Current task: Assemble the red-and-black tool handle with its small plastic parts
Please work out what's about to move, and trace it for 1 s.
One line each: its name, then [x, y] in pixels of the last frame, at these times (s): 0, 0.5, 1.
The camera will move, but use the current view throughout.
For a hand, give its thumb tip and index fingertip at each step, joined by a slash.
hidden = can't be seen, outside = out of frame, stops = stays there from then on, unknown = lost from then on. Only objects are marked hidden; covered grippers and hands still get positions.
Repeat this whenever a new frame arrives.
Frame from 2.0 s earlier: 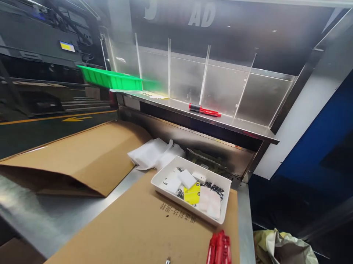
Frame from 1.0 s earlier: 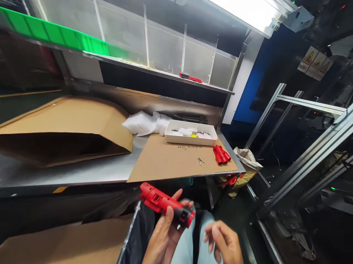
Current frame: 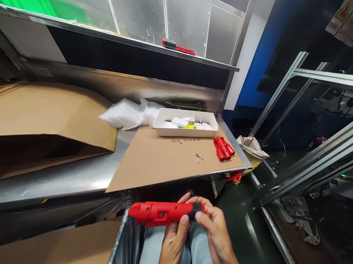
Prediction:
red-and-black tool handle: [167, 213] [188, 229] [160, 198]
left hand: [185, 212]/[186, 197] [202, 216]/[201, 205] [167, 195]/[174, 185]
right hand: [195, 215]/[188, 208] [200, 208]/[194, 210] [203, 204]/[196, 209]

